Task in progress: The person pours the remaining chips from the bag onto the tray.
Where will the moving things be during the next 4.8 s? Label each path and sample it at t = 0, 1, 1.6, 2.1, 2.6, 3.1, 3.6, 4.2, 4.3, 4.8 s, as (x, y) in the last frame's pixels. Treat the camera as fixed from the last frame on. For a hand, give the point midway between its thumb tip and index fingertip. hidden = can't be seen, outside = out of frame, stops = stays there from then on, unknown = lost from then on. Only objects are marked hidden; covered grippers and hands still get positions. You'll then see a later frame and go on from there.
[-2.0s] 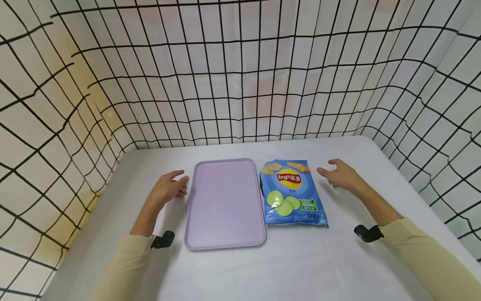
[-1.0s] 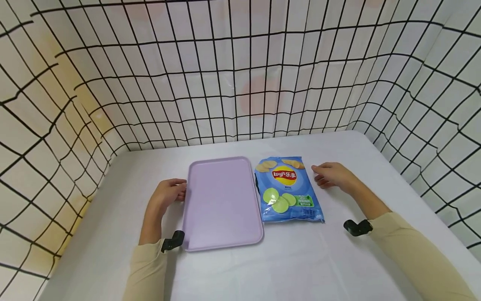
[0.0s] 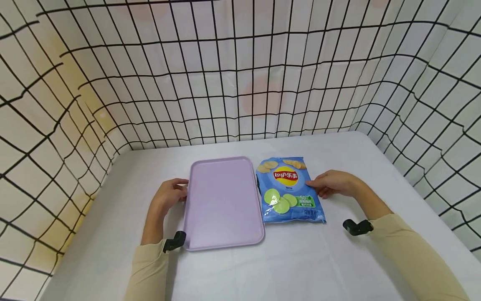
blue Lay's chip bag: (289, 190) (290, 184) (288, 185) (287, 185) (287, 182) (286, 181) (288, 172) (282, 162) (280, 161) (266, 157)
right hand: (311, 187) (311, 182) (312, 178) (314, 184) (313, 180) (314, 180) (315, 174) (311, 165) (309, 164) (296, 158)

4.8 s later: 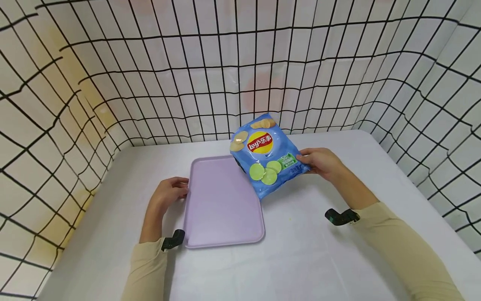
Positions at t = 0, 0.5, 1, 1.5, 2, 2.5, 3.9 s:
blue Lay's chip bag: (268, 155) (254, 155) (248, 157) (246, 160) (246, 163) (245, 164) (243, 160)
right hand: (298, 156) (285, 151) (279, 150) (277, 149) (275, 149) (273, 148) (271, 140)

